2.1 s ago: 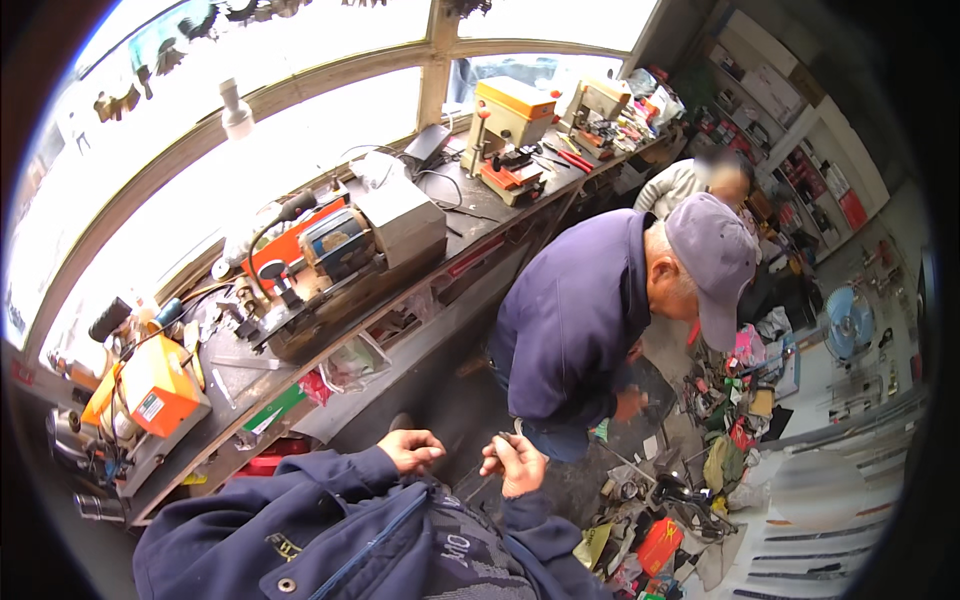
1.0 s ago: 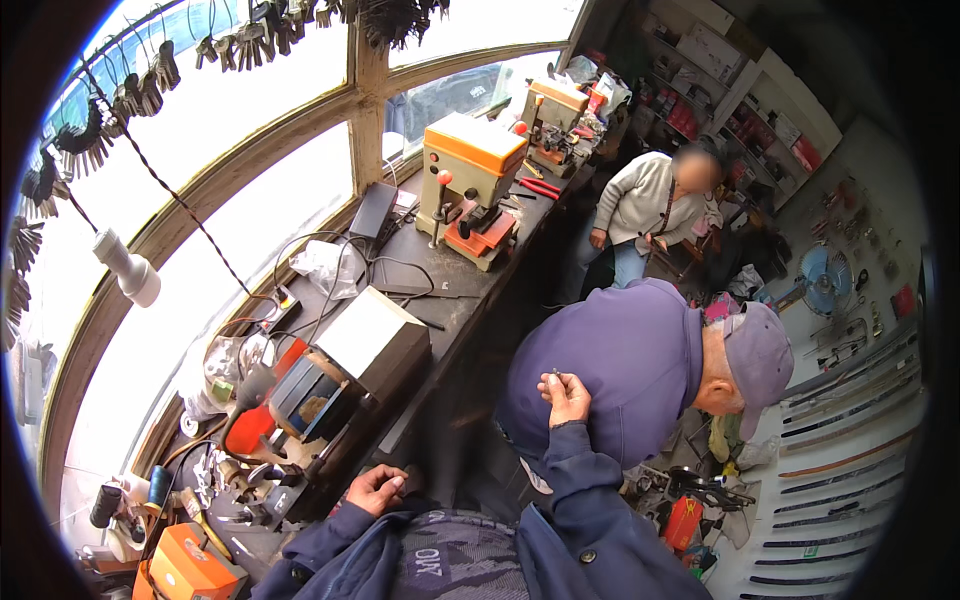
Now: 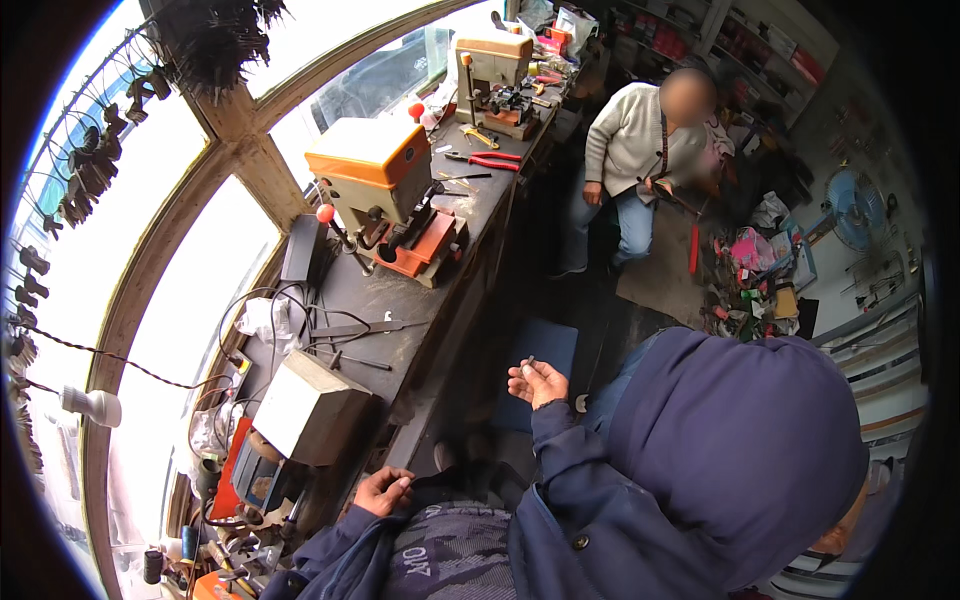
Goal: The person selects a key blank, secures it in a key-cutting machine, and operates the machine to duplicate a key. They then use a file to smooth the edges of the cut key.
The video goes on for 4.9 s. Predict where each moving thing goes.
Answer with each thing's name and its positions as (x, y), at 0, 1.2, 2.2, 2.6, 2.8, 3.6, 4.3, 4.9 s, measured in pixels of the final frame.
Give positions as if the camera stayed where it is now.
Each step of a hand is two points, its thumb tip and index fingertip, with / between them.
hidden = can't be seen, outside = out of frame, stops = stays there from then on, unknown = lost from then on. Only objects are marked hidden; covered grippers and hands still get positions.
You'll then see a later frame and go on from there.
small metal key: (530, 361) (551, 355) (587, 327) (570, 283) (539, 237) (464, 251) hidden hidden
left hand: (406, 479)/(410, 477) (462, 439)/(465, 438) (419, 364)/(422, 350) (425, 368)/(430, 354) (428, 366)/(430, 350) (426, 381)/(421, 367) (433, 389)/(420, 376) unknown
right hand: (526, 364)/(522, 363) (550, 362)/(549, 357) (584, 334)/(589, 324) (569, 292)/(570, 285) (540, 245)/(539, 238) (467, 249)/(466, 249) (417, 143)/(409, 134) (441, 135)/(438, 127)

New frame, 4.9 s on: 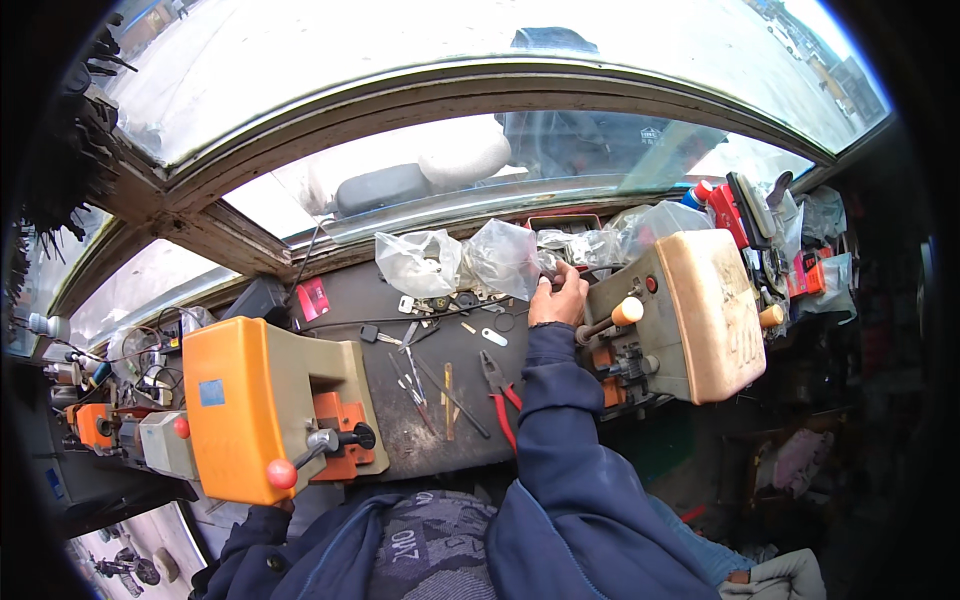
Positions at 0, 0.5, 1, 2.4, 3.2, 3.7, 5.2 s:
right hand: (549, 281)/(560, 264) (556, 271)/(558, 263) (559, 252)/(561, 252) (577, 254)/(582, 241) (578, 246)/(588, 242) (581, 244)/(590, 241) (458, 405)/(461, 406)

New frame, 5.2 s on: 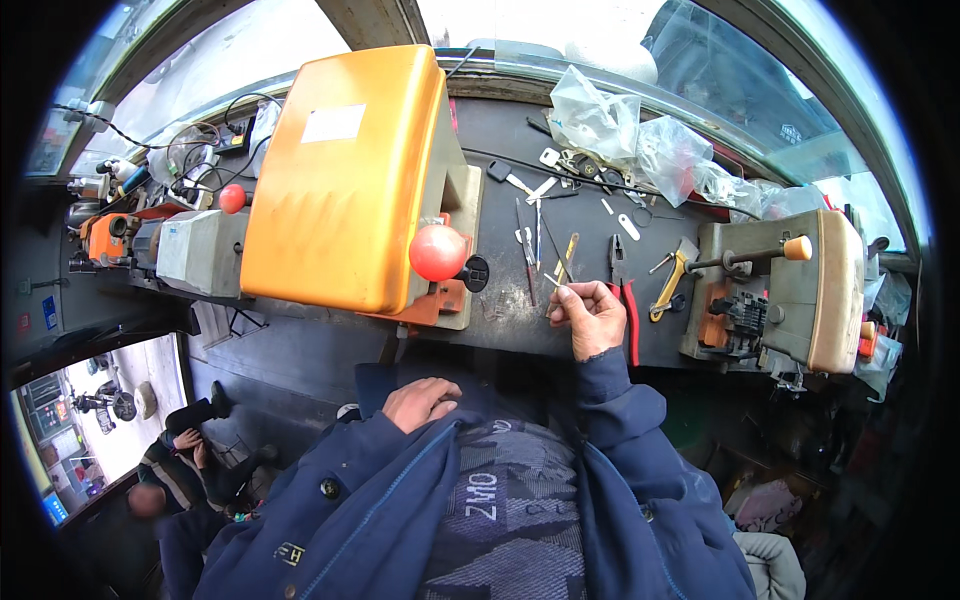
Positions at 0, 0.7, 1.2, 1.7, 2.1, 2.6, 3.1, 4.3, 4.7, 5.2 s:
small clear zip bag of key blanks: (720, 186) (720, 186) (720, 186) hidden hidden hidden (724, 174) (612, 315) (605, 302) (606, 301)
left hand: (453, 406)/(454, 393) (494, 388)/(498, 377) (659, 278)/(668, 270) (742, 183)/(743, 178) (748, 201)/(738, 182) (740, 187)/(728, 187) (733, 148)/(729, 165) (609, 316)/(612, 315) (603, 314)/(603, 314) (607, 319)/(601, 320)
right hand: (564, 285)/(565, 288) (560, 335)/(554, 339) (645, 337)/(648, 321) (649, 335)/(648, 324) (644, 338)/(645, 326) (648, 334)/(648, 325) (653, 328)/(653, 319) (624, 316)/(621, 317) (611, 322)/(611, 313) (611, 324)/(606, 317)

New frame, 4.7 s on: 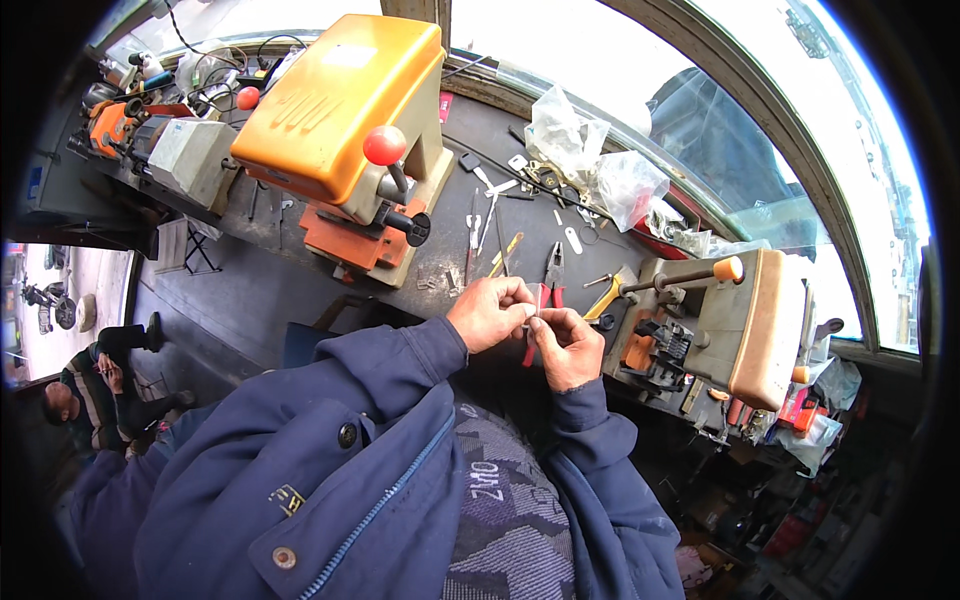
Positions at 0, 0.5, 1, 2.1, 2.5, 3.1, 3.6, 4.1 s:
left hand: (530, 310)/(530, 311) (533, 314)/(526, 316) (532, 317)/(528, 312) (528, 324)/(527, 327) (529, 323)/(525, 327) (511, 324)/(528, 320) (497, 328)/(502, 322) (479, 359)/(485, 353)
right hand: (537, 321)/(539, 314) (536, 324)/(533, 316) (541, 330)/(537, 321) (546, 321)/(542, 326) (536, 326)/(536, 332) (562, 318)/(564, 320) (553, 323)/(554, 313) (553, 313)/(557, 312)

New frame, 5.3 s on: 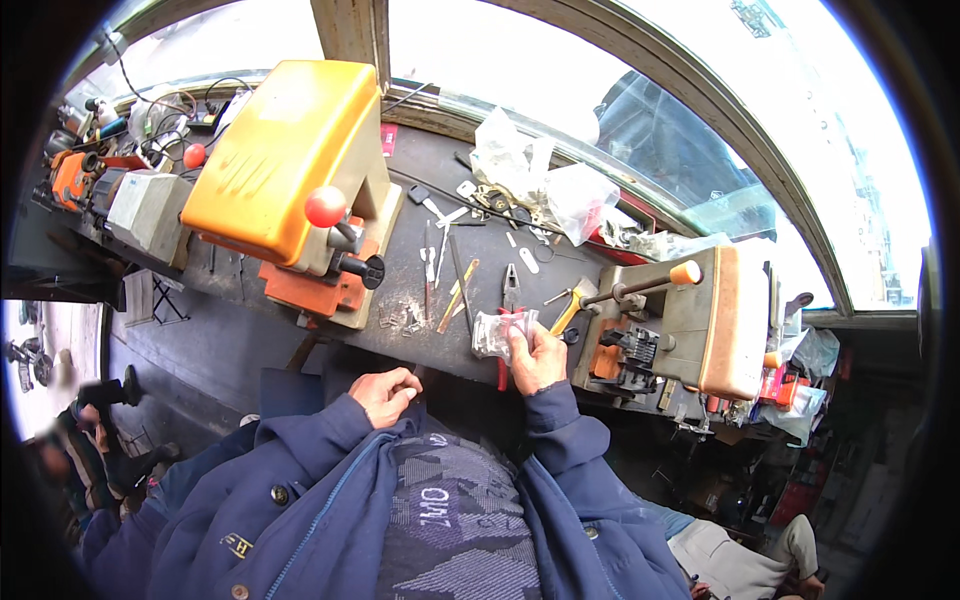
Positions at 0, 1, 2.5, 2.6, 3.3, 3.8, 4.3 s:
left hand: (410, 393)/(415, 389) (316, 366)/(321, 363) (301, 353)/(308, 347) (301, 353)/(309, 347) (304, 352)/(313, 348) (295, 352)/(303, 347) (295, 352)/(300, 358)
right hand: (512, 329)/(515, 329) (625, 234)/(620, 208) (485, 299)/(497, 292) (478, 297)/(490, 289) (481, 313)/(483, 293) (488, 314)/(494, 312) (309, 373)/(309, 365)

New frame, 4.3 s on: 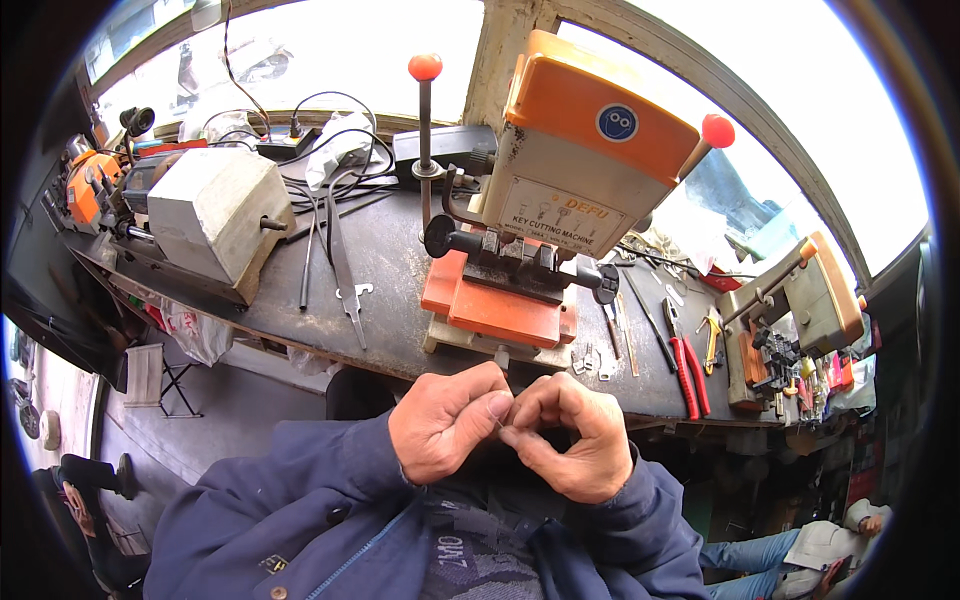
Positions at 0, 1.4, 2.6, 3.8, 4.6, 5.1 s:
small metal key: (590, 360) hidden (574, 357) (559, 296) (553, 282) (548, 283)
black clamp knob: (606, 283) (606, 283) (606, 283) (606, 283) (606, 283) (626, 307)
left hand: (507, 401)/(500, 415) (373, 188)/(377, 154) (435, 403)/(449, 392) (535, 327)/(560, 288) (529, 317)/(555, 293) (524, 316)/(547, 291)
right hand: (508, 439)/(520, 422) (560, 304)/(564, 292) (579, 363)/(595, 361) (572, 304)/(589, 303) (623, 322)/(636, 296) (602, 314)/(604, 300)

